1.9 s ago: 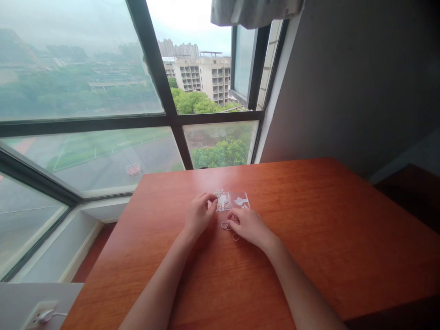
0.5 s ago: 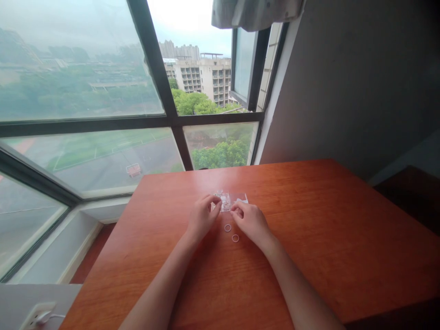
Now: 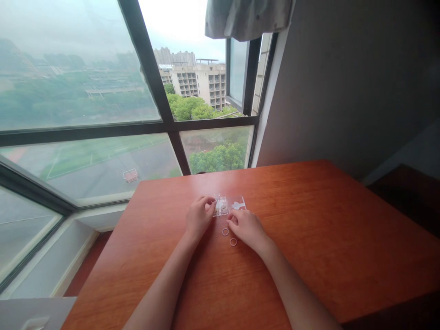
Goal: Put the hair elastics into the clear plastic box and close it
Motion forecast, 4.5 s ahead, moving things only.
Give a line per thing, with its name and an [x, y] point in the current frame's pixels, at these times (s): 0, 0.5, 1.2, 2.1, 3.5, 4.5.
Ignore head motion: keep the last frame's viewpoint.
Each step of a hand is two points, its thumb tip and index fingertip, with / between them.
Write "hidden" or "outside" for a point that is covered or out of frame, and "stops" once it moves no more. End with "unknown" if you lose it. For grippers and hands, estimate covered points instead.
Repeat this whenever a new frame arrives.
small pale hair elastic: [233, 242] [233, 242] [233, 242] [233, 242] [233, 242] [226, 214]
left hand: [214, 203]/[215, 203] [215, 202]/[215, 202] [210, 209]/[212, 205] [211, 209]/[214, 207] [210, 204]/[207, 211] [225, 216]/[226, 217]
right hand: [231, 222]/[229, 222] [231, 224]/[230, 225] [230, 234]/[230, 234] [229, 229]/[229, 231] [235, 244]/[234, 238] [230, 213]/[229, 215]

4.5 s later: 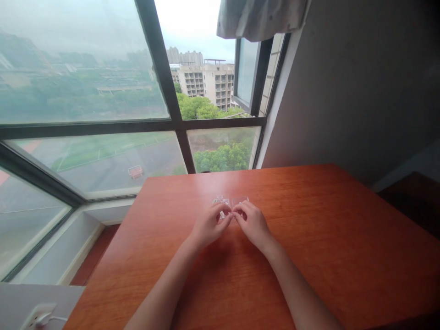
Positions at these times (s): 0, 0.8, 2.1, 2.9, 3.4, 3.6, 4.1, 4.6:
left hand: [230, 215]/[231, 217] [218, 202]/[219, 204] [222, 221]/[219, 201] [226, 223]/[222, 200] [226, 222]/[223, 202] stops
right hand: [235, 213]/[233, 215] [236, 215]/[233, 217] [238, 212]/[240, 198] [231, 220]/[226, 209] stops

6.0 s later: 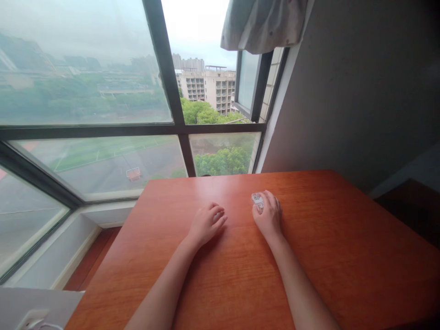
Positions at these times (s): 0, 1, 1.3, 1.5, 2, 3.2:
right hand: [257, 206]/[258, 195] [228, 225]/[221, 223] stops

